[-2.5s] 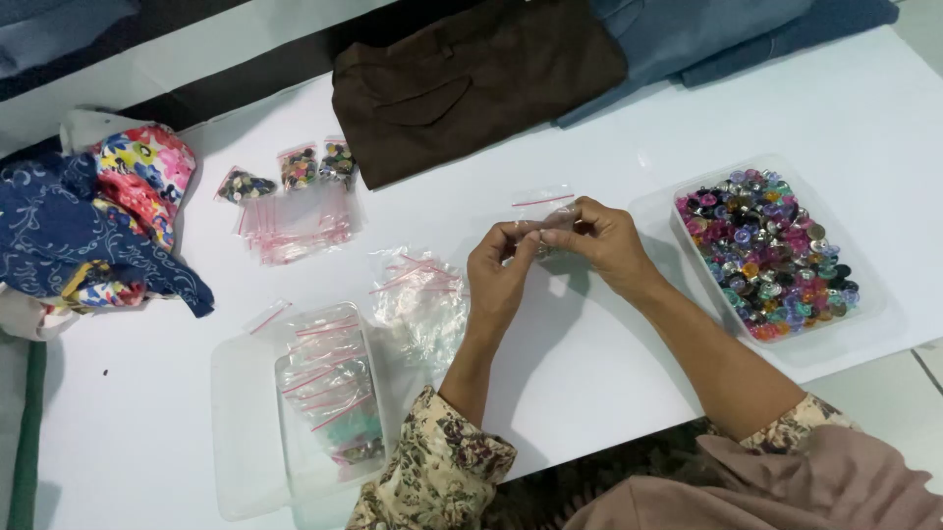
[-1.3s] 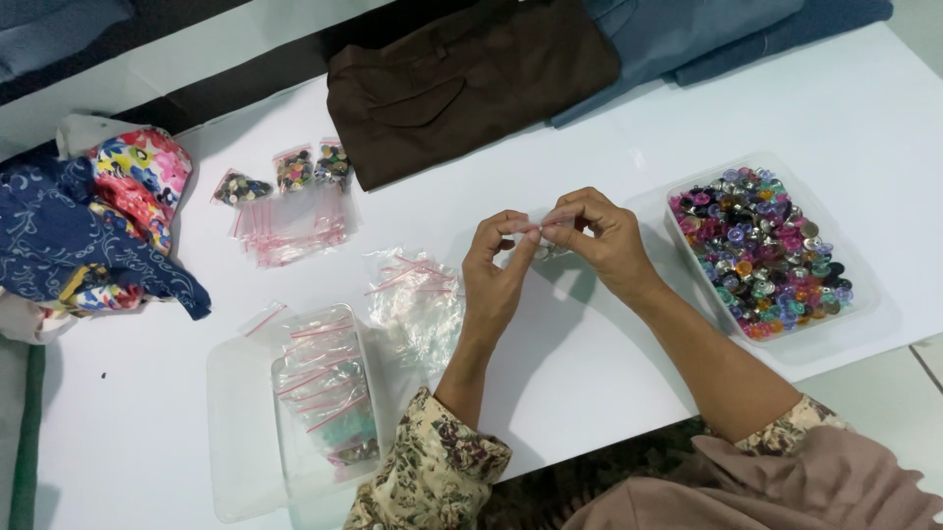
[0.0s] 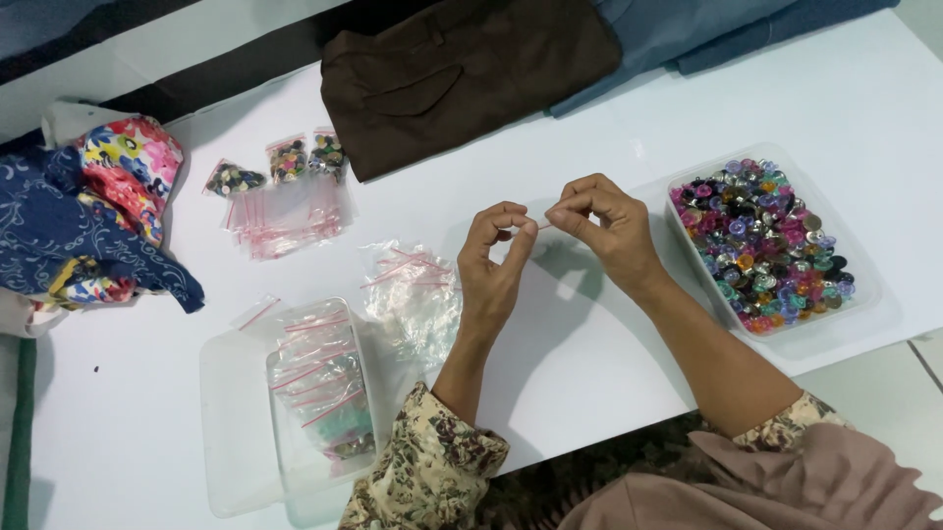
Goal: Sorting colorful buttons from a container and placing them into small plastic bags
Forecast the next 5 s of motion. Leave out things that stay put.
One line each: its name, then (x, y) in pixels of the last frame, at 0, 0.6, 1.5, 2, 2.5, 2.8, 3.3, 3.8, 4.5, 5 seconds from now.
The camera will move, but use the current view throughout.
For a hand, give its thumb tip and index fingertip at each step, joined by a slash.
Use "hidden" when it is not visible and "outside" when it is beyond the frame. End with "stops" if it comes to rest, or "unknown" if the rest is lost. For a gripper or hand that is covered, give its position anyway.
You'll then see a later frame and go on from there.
small zip bag of silver buttons: (542, 236) (542, 234) (545, 238) (536, 239) (542, 241) (540, 239) (524, 248) (539, 230) stops
left hand: (532, 225)/(530, 226) (531, 226)/(527, 224) (528, 227)/(528, 229) (520, 223)/(520, 223) (527, 226)/(527, 225) (517, 224)/(519, 223) (507, 220)/(508, 219) (534, 238)/(526, 224) (535, 233)/(532, 229) (536, 240)/(531, 231)
right hand: (553, 215)/(551, 212) (554, 213)/(551, 210) (532, 246)/(533, 226) (518, 255)/(521, 247) (512, 259)/(520, 250) (511, 268)/(521, 257) (515, 255)/(540, 263) (524, 233)/(544, 251) (534, 229)/(545, 235) (550, 209)/(553, 202)

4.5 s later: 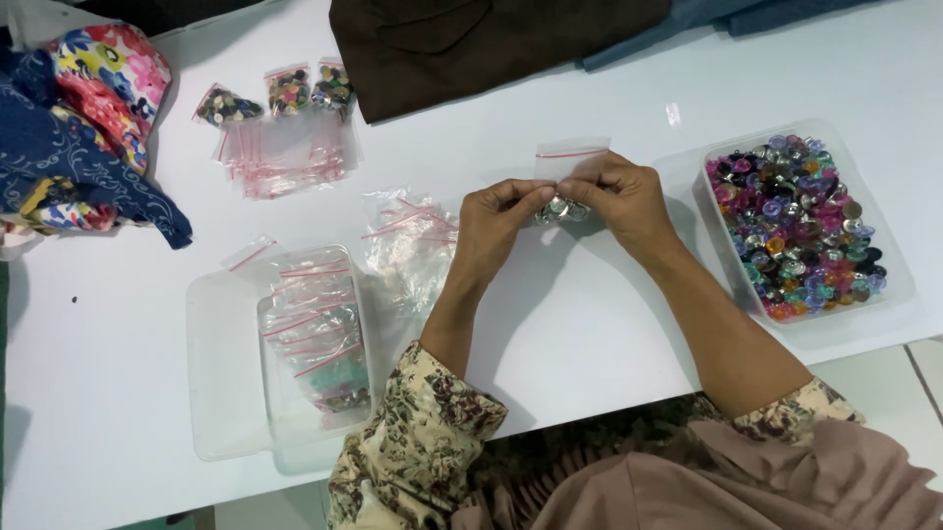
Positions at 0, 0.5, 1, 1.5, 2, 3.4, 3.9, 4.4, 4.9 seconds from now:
small zip bag of silver buttons: (567, 185) (572, 186) (537, 232) (348, 376) (341, 394) (334, 387) stops
small zip bag of pink buttons: (261, 268) (261, 268) (261, 268) (261, 268) (261, 268) (261, 268) (289, 297) (320, 289) (317, 285)
left hand: (558, 191)/(555, 187) (558, 199)/(553, 189) (503, 282)/(513, 278) (303, 427)/(305, 411) (324, 418)/(292, 388) (259, 359)/(290, 322) (284, 351)/(301, 320) (247, 341)/(255, 299) (253, 351)/(260, 299)
right hand: (557, 187)/(566, 195) (576, 167)/(579, 159) (554, 214)/(553, 203) (361, 363)/(360, 351) (327, 387)/(314, 369) (314, 315)/(303, 313) (280, 286)/(279, 277) (334, 265)/(337, 256) (326, 279)/(316, 267)

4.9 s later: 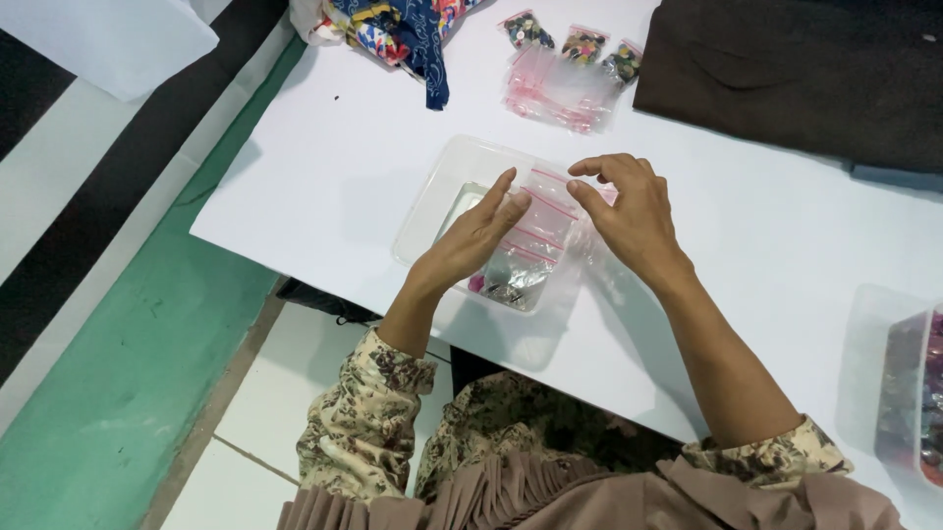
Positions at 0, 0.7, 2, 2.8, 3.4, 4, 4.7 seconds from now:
left hand: (531, 195)/(516, 170) (601, 202)/(602, 155) outside outside outside (910, 404)/outside outside
right hand: (573, 187)/(571, 174) (675, 280)/(669, 262) outside outside outside outside outside

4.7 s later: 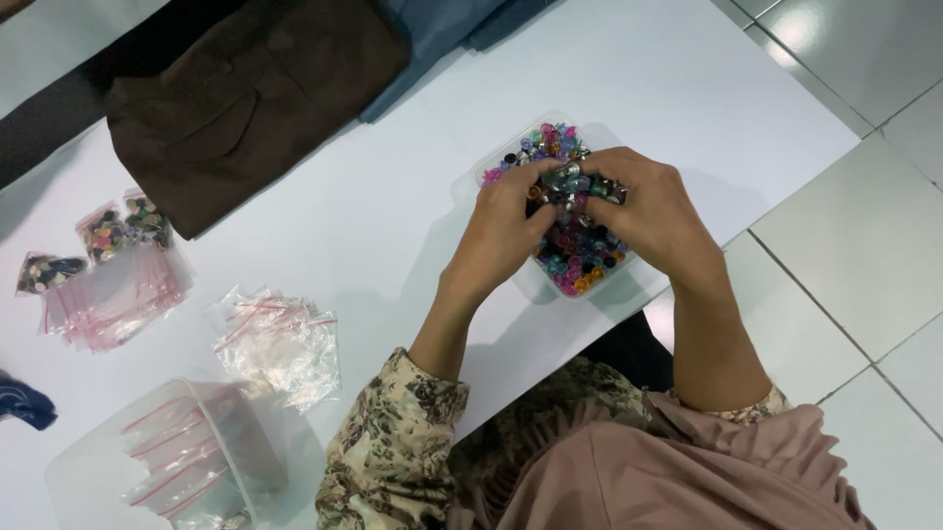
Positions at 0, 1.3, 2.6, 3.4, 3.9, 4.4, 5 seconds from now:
pink button: hidden hidden (511, 255) (394, 289) (395, 284) stops
left hand: (554, 208)/(561, 162) (574, 212)/(577, 200) (508, 266)/(506, 247) (398, 295)/(389, 286) (418, 279)/(420, 264) (561, 267)/(557, 270) (560, 257)/(556, 259)
right hand: (584, 200)/(572, 166) (616, 220)/(615, 206) (537, 260)/(528, 241) (403, 288)/(391, 275) (445, 261)/(425, 249) (588, 269)/(589, 250) (583, 256)/(585, 243)

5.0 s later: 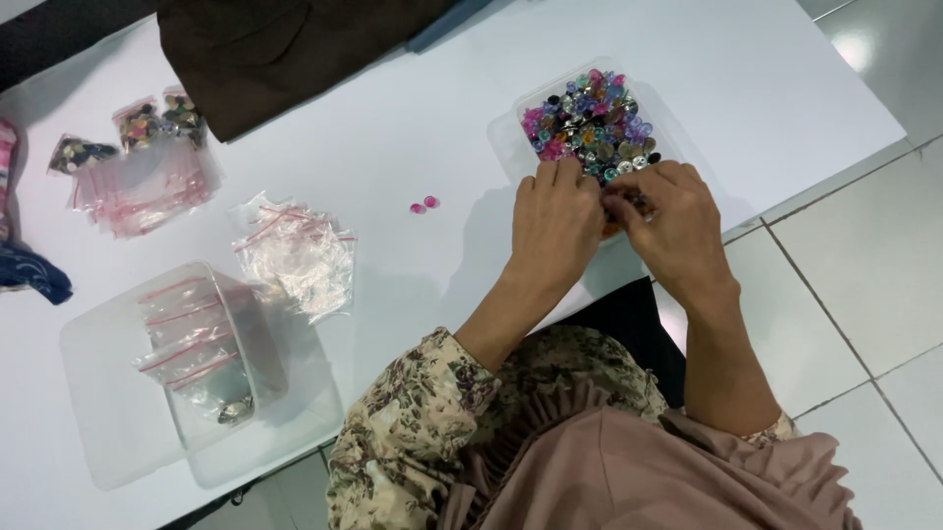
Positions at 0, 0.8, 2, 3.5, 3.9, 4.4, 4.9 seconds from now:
pink button: hidden hidden hidden (542, 177) (425, 256) (429, 252) hidden
pink button: hidden hidden hidden (560, 181) (452, 249) stops
left hand: (585, 202)/(581, 203) (414, 239)/(406, 233) (548, 150)/(539, 142) (535, 188)/(532, 171) (426, 266)/(416, 256) (429, 263)/(416, 253) (428, 247)/(417, 237)
right hand: (609, 202)/(613, 188) (433, 221)/(430, 214) (580, 138)/(573, 130) (561, 187)/(562, 173) (452, 252)/(443, 241) (440, 247)/(434, 237) (454, 249)/(444, 236)

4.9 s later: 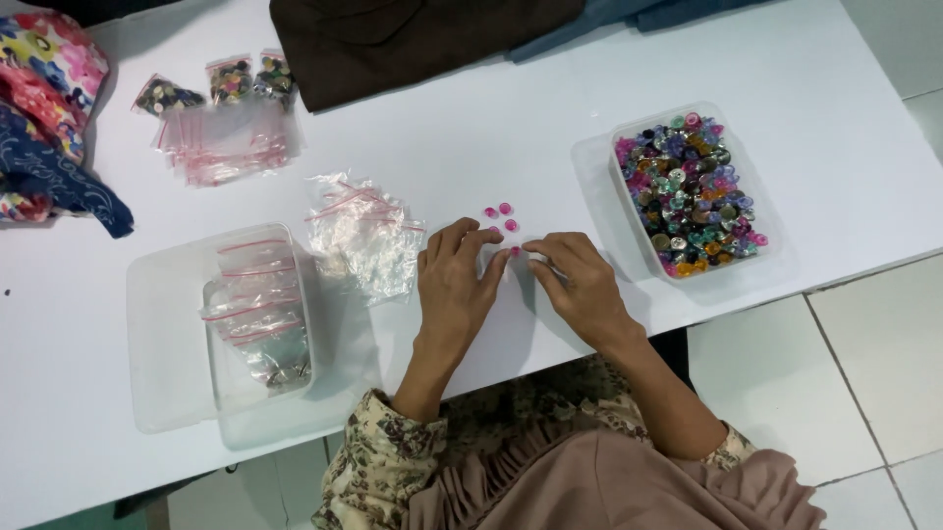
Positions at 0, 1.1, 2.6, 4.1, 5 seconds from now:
left hand: (505, 252)/(497, 240) (633, 181)/(633, 174) (498, 288)/(489, 281) (609, 263)/(615, 254) (725, 220)/(727, 220)
right hand: (533, 258)/(526, 244) (689, 172)/(691, 159) (528, 281)/(529, 271) (657, 295)/(656, 280) (759, 239)/(759, 229)

